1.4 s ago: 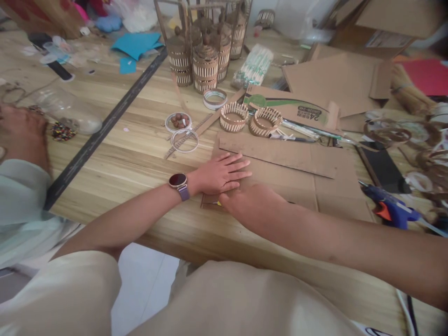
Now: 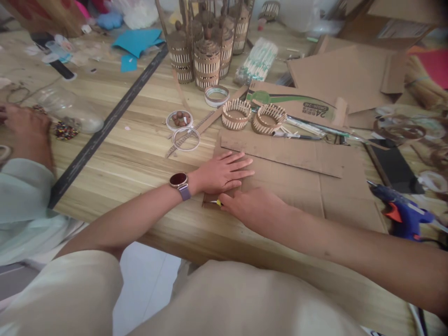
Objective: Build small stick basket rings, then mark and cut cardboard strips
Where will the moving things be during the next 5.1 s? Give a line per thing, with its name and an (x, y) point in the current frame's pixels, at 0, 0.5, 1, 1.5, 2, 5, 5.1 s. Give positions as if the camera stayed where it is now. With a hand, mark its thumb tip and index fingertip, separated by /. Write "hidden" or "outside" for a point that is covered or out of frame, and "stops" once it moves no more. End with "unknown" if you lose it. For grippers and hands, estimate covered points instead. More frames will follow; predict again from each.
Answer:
yellow and black utility knife: (249, 203) (248, 204) (249, 205) (252, 208) (284, 214) (316, 191) (316, 191)
large cardboard sheet: (295, 185) (295, 185) (295, 185) (295, 185) (295, 185) (286, 177) (283, 183)
left hand: (240, 184)/(252, 173) (240, 184)/(252, 173) (239, 184)/(252, 173) (239, 183)/(252, 173) (238, 182)/(251, 172) (217, 180)/(219, 177) (209, 187)/(219, 184)
right hand: (237, 206)/(232, 206) (226, 207)/(230, 205) (232, 207)/(229, 205) (251, 212)/(231, 205) (270, 214)/(264, 213) (326, 218)/(318, 208) (329, 228)/(315, 215)

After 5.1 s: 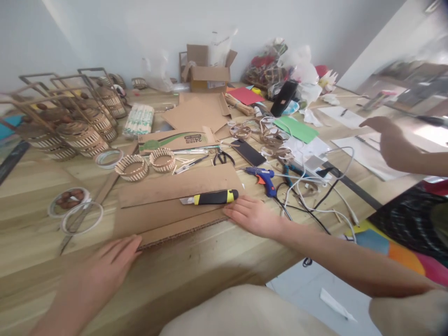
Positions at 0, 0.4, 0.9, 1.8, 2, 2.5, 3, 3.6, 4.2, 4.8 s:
yellow and black utility knife: (211, 197) (211, 197) (207, 197) (238, 207) (242, 207) (279, 209) (277, 221) (274, 225) (271, 221) (276, 224)
large cardboard sheet: (181, 209) (184, 221) (175, 211) stops
left hand: (125, 255)/(140, 241) (160, 267)/(178, 251) (187, 256)/(185, 246) (176, 249)/(183, 228) (176, 249)/(183, 228) (169, 257)/(178, 238) (176, 258)/(171, 243) (234, 240)/(244, 218) (233, 229)/(241, 210) (232, 224)/(241, 210)
right hand: (229, 219)/(222, 213) (231, 242)/(218, 238) (218, 201)/(212, 193) (242, 206)/(243, 216) (247, 204)/(249, 219) (281, 213)/(285, 219) (281, 231)/(272, 218) (280, 234)/(266, 220) (274, 228)/(263, 214) (279, 230)/(266, 217)

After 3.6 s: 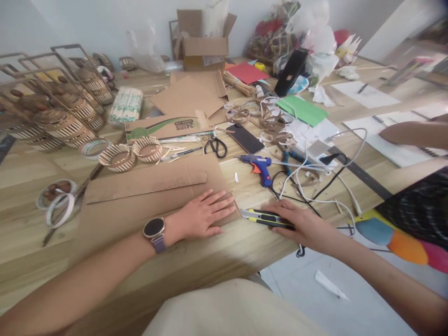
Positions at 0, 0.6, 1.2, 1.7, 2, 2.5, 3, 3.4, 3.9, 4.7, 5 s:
yellow and black utility knife: (266, 217) (263, 213) (267, 217) (261, 212) (256, 208) (253, 204) (245, 212) (245, 200) (243, 201) (235, 212) (233, 215)
wide cardboard strip: (148, 184) (148, 184) (148, 184) (144, 187) (142, 186) (141, 188) (140, 190) stops
left hand: (224, 231)/(235, 209) (224, 220)/(233, 201) (223, 216)/(233, 200) (208, 211)/(219, 196) (194, 216)/(205, 201) unknown
right hand: (273, 226)/(260, 211) (267, 220)/(257, 205) (272, 222)/(260, 208) (263, 218)/(257, 203) (258, 214)/(252, 199) (257, 211)/(250, 197) (249, 217)/(243, 202) (248, 204)/(243, 192) (249, 207)/(242, 194) (241, 220)/(235, 204) (239, 220)/(233, 204)

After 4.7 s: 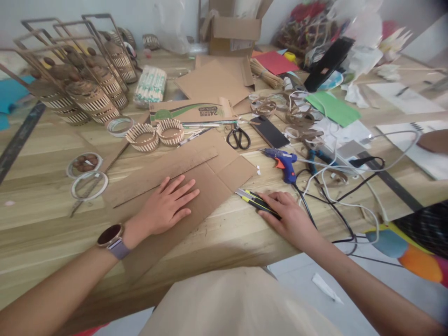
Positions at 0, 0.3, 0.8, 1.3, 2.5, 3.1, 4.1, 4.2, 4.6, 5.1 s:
yellow and black utility knife: (259, 203) (257, 205) (258, 201) (246, 206) (240, 213) (241, 205) (230, 222) (229, 221) (228, 228) (216, 234)
large cardboard sheet: (182, 191) (182, 191) (182, 188) (182, 187) (181, 187) (183, 180) stops
wide cardboard strip: (166, 174) (166, 174) (166, 170) (166, 170) (165, 169) (168, 165) stops
left hand: (191, 210)/(199, 191) (191, 209)/(199, 191) (193, 202)/(200, 185) (193, 202)/(199, 186) (163, 229)/(174, 207) (170, 221)/(179, 201) (169, 219)/(179, 200) (166, 216)/(178, 201) (165, 209)/(179, 198) (165, 209)/(178, 198)
right hand: (262, 212)/(256, 196) (260, 212)/(254, 196) (259, 205)/(251, 191) (251, 213)/(243, 199) (241, 219)/(233, 202) (244, 213)/(236, 198) (234, 230)/(226, 212) (232, 228)/(225, 211) (232, 234)/(224, 215) (225, 243)/(217, 225)

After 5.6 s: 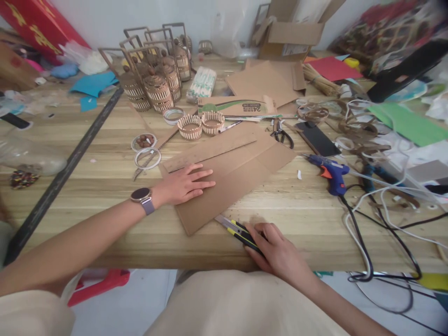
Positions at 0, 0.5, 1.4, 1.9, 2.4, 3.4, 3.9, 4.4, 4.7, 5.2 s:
yellow and black utility knife: (242, 235) (227, 236) (221, 241) (222, 242) (221, 243) (267, 224) (266, 224) (264, 224) (274, 230) (274, 230)
wide cardboard strip: (211, 150) (211, 150) (211, 150) (211, 150) (211, 150) (211, 150) (211, 150) (211, 150) (211, 151) (221, 146)
thin white tape ring: (148, 158) (148, 158) (148, 158) (148, 158) (148, 158) (141, 162) (146, 177) (142, 173) stops
left hand: (201, 191)/(214, 184) (202, 191)/(214, 184) (203, 192)/(214, 185) (202, 193)/(214, 185) (202, 193)/(213, 185) (144, 150)/(140, 155) (145, 162)/(141, 166) (141, 157)/(145, 164) (191, 229)/(193, 198) (173, 210)/(187, 194)
right hand: (249, 240)/(239, 222) (239, 244)/(229, 229) (231, 247)/(223, 235) (233, 247)/(225, 235) (232, 249)/(228, 238) (273, 231)/(267, 214) unknown

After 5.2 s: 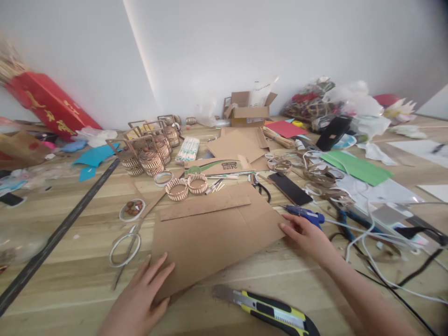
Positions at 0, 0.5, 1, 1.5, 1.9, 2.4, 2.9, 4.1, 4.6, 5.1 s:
large cardboard sheet: (216, 230) (216, 220) (220, 220) (217, 232) (219, 239) (219, 239) (219, 239) (227, 245) (238, 278) (233, 159)
long narrow cardboard strip: hidden (210, 269) (208, 261) (246, 231) (257, 192) (244, 170) (250, 167) (315, 225) (364, 246) (323, 163)
wide cardboard strip: (205, 206) (205, 200) (207, 199) (203, 200) (206, 202) (206, 202) (206, 202) (218, 201) (218, 207) (218, 214)
left hand: (157, 293)/(174, 267) (155, 261)/(175, 243) (150, 256)/(172, 239) (163, 277)/(179, 260) (160, 283)/(183, 268) (160, 290)/(185, 275) (171, 283)/(189, 268) (154, 279)/(163, 254) unknown
right hand: (279, 223)/(277, 218) (266, 235)/(259, 234) (254, 249)/(250, 249) (306, 260)/(298, 253) (278, 209)/(280, 215) (251, 179)/(254, 176) (256, 179)/(258, 176) (299, 240)/(294, 244) (338, 252)/(337, 260) (293, 163)/(294, 164)

